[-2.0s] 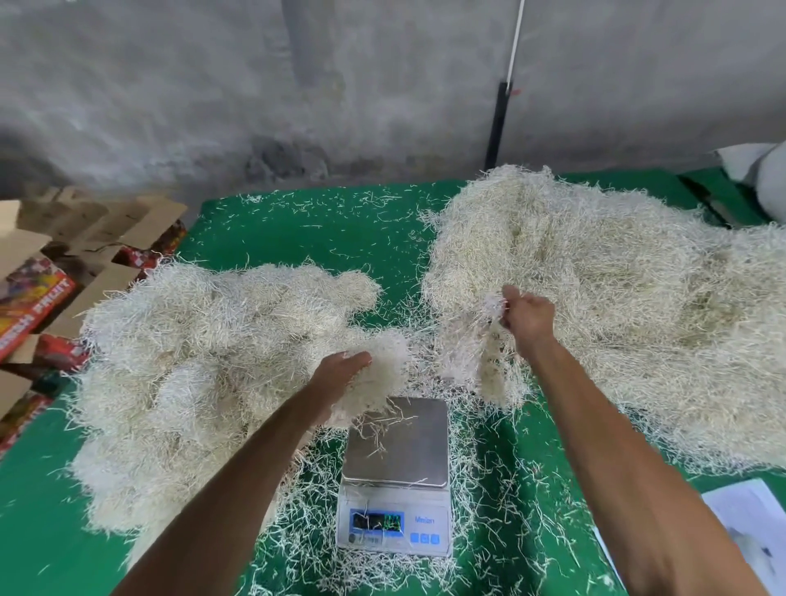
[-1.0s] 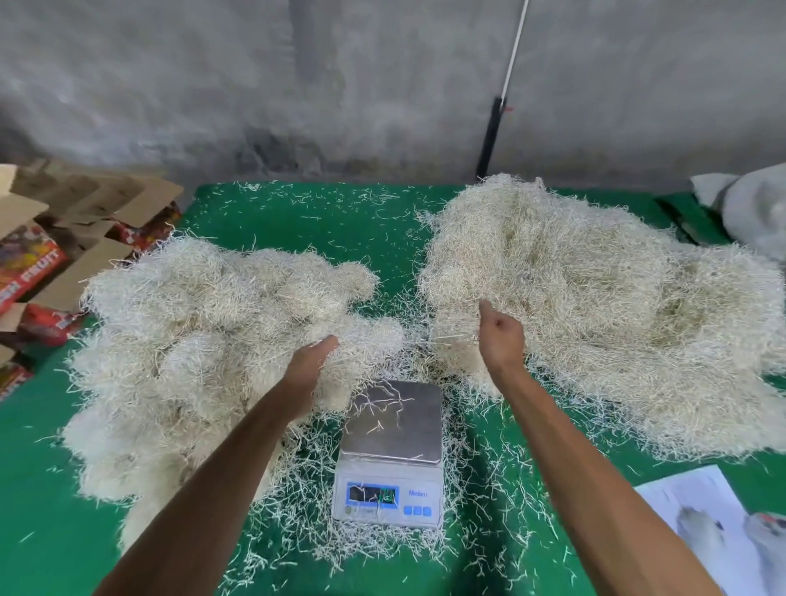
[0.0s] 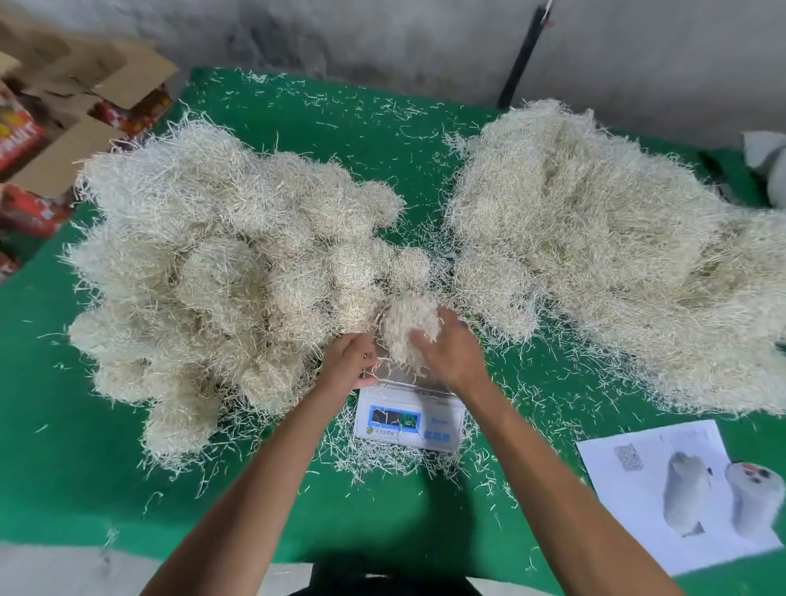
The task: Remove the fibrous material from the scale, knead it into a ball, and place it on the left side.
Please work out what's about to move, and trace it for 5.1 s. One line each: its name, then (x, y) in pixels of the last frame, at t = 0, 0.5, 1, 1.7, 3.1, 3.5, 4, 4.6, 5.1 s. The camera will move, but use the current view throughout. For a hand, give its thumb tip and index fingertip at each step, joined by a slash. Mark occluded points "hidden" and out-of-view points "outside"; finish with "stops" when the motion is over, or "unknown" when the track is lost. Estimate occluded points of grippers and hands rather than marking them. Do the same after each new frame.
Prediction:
left hand: (369, 337)/(374, 342) (360, 350)/(365, 351) (362, 355)/(367, 356) (375, 384)/(380, 390) (354, 418)/(360, 422) (362, 418)/(368, 420) (367, 423)/(372, 427) (364, 434)/(366, 443) (366, 416)/(371, 423)
right hand: (410, 330)/(439, 308) (442, 338)/(469, 326) (447, 338)/(479, 327) (454, 448)/(463, 424) (460, 323)/(463, 304) (495, 356)/(497, 339) (487, 377)/(492, 359) (480, 390)/(482, 396) (487, 294)/(487, 292)

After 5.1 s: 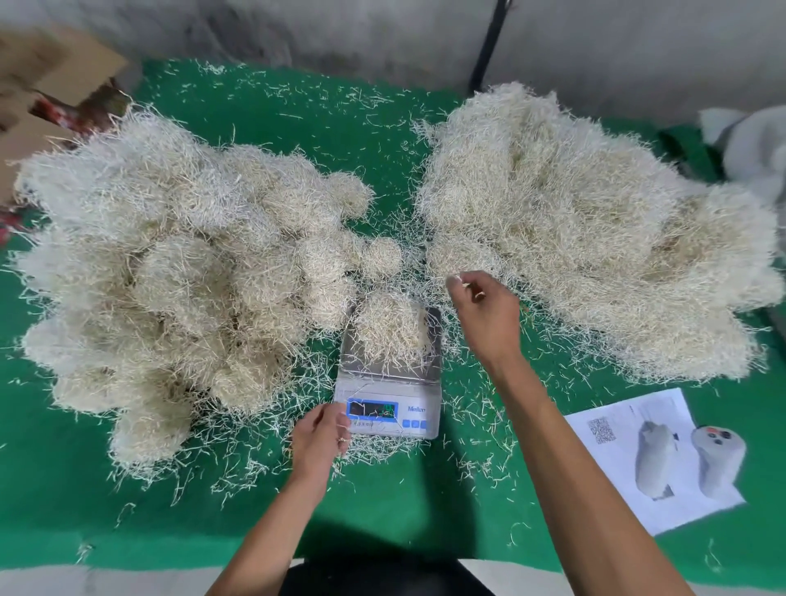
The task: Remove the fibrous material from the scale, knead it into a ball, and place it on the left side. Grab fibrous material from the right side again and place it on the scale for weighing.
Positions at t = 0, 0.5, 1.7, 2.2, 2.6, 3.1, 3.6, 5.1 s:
clump of pale shredded fiber: (391, 328) (391, 328) (389, 319) (391, 225) (348, 205) (368, 208) (320, 241) (295, 245)
left hand: (342, 409)/(348, 416) (333, 414)/(338, 416) (380, 269)/(375, 286) (372, 212)/(412, 227) (335, 163)/(367, 187) (365, 185)/(388, 194) (306, 207)/(320, 204) (463, 223)/(463, 218)
right hand: (454, 279)/(454, 277) (465, 308)/(441, 326) (389, 303)/(407, 300) (377, 186)/(382, 196) (335, 180)/(343, 171) (366, 159)/(362, 165) (308, 227)/(296, 210) (457, 250)/(474, 232)

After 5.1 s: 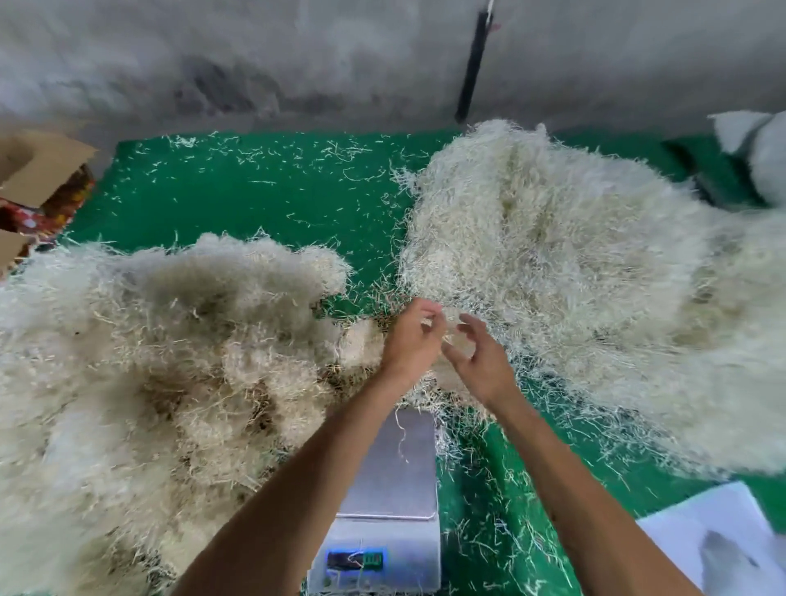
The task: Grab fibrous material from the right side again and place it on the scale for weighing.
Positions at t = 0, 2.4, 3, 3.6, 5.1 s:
clump of pale shredded fiber: (454, 350) (381, 423) (366, 439) (353, 479) (331, 390)
left hand: (443, 317)/(443, 308) (322, 416)/(333, 402) (346, 452)/(344, 441) (289, 498)/(295, 499) (326, 385)/(280, 352)
right hand: (441, 343)/(461, 314) (392, 385)/(444, 354) (364, 463)/(394, 396) (378, 500)/(423, 439) (376, 368)/(381, 343)

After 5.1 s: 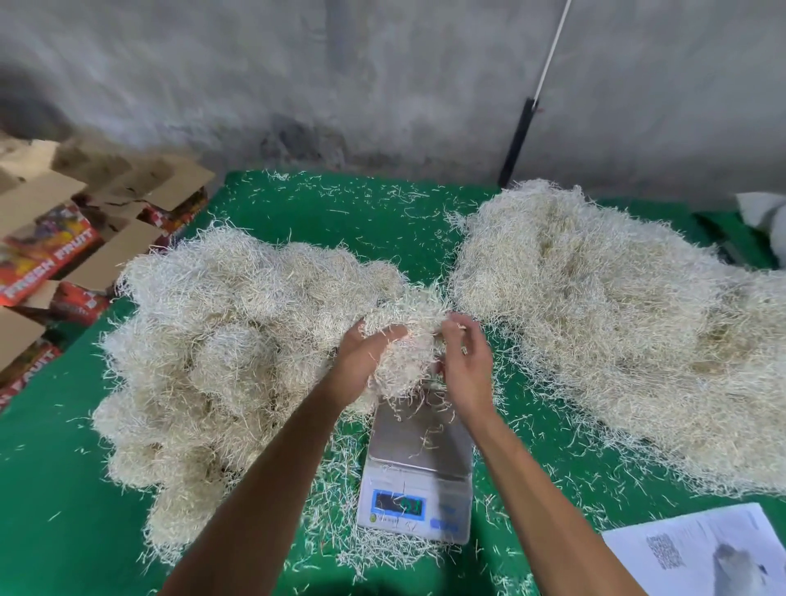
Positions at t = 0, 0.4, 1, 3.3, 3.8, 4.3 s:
clump of pale shredded fiber: (407, 342) (389, 353) (392, 352) hidden (426, 376) (408, 413)
left hand: (409, 330)/(364, 319) (366, 324)/(372, 316) (391, 352)/(403, 338) unknown
right hand: (445, 324)/(447, 313) (508, 269)/(501, 295) (551, 336)/(576, 324) (502, 313)/(495, 303) (425, 354)/(456, 340) (416, 415)/(442, 376)

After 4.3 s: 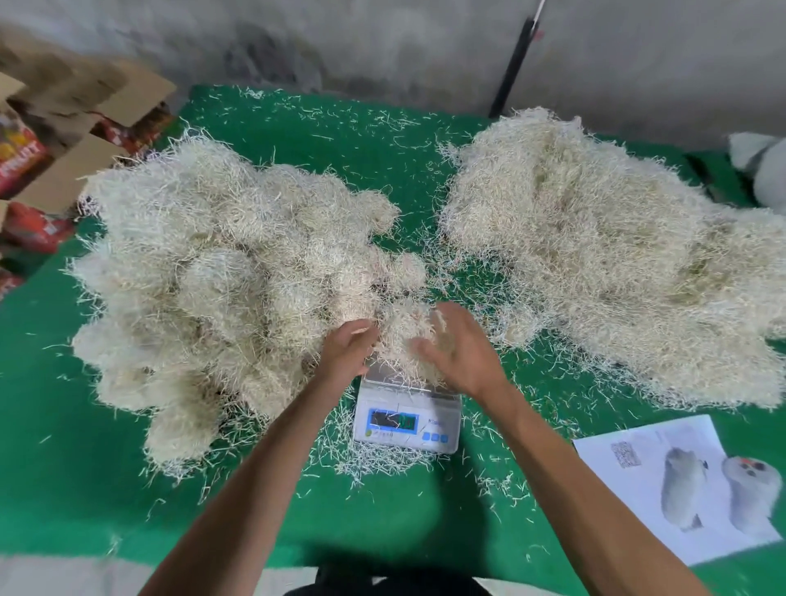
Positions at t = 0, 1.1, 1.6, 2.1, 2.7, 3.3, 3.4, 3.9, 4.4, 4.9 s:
clump of pale shredded fiber: (404, 338) (420, 344) (420, 344) (426, 301) (438, 303) (393, 297) (389, 302) (366, 281) (395, 268) (353, 285)
left hand: (377, 329)/(376, 323) (356, 349)/(358, 344) (405, 334)/(372, 310) (444, 291)/(409, 311) (455, 282)/(443, 292) (386, 280)/(378, 287) (382, 280)/(376, 292) (358, 272)/(361, 263) (392, 233)/(383, 241) (356, 246)/(350, 261)
right hand: (415, 337)/(439, 301) (454, 353)/(483, 325) (470, 351)/(473, 338) (454, 316)/(445, 302) (502, 254)/(492, 263) unknown

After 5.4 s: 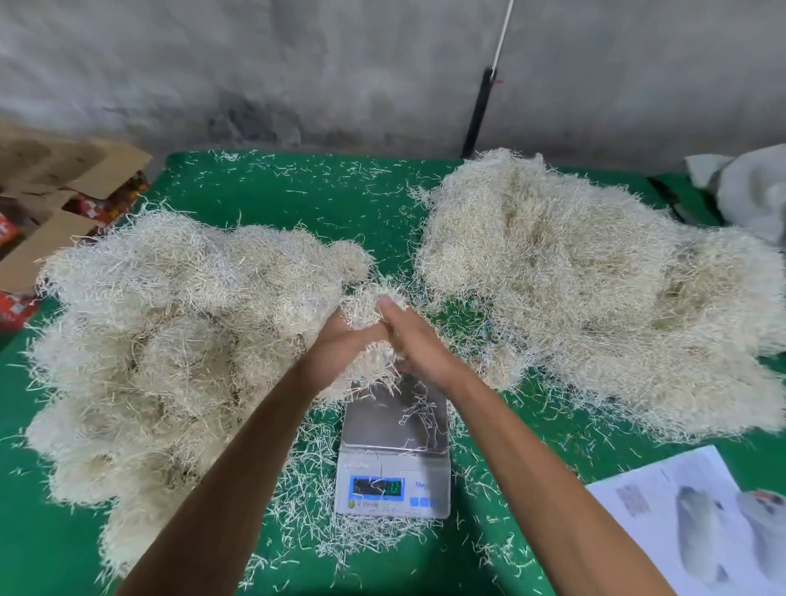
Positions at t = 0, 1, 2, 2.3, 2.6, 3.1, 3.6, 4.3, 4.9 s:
clump of pale shredded fiber: (367, 338) (400, 408) (400, 402) (389, 374) (374, 348) (345, 367) (344, 360) (336, 359) (329, 387)
left hand: (394, 330)/(354, 325) (358, 412)/(361, 409) (365, 379)/(341, 367) (390, 343)/(369, 339) (375, 324)/(344, 327) (360, 348)/(349, 365) (350, 341)/(321, 343) (313, 336)/(322, 345) (324, 359)/(333, 372)
right hand: (382, 299)/(374, 321) (406, 415)/(438, 368) (442, 379)/(455, 371) (394, 369)/(391, 378) (415, 321)/(416, 311) (472, 293)/(463, 296) (464, 304)/(457, 313) (382, 381)/(358, 419) (382, 350)/(351, 382)

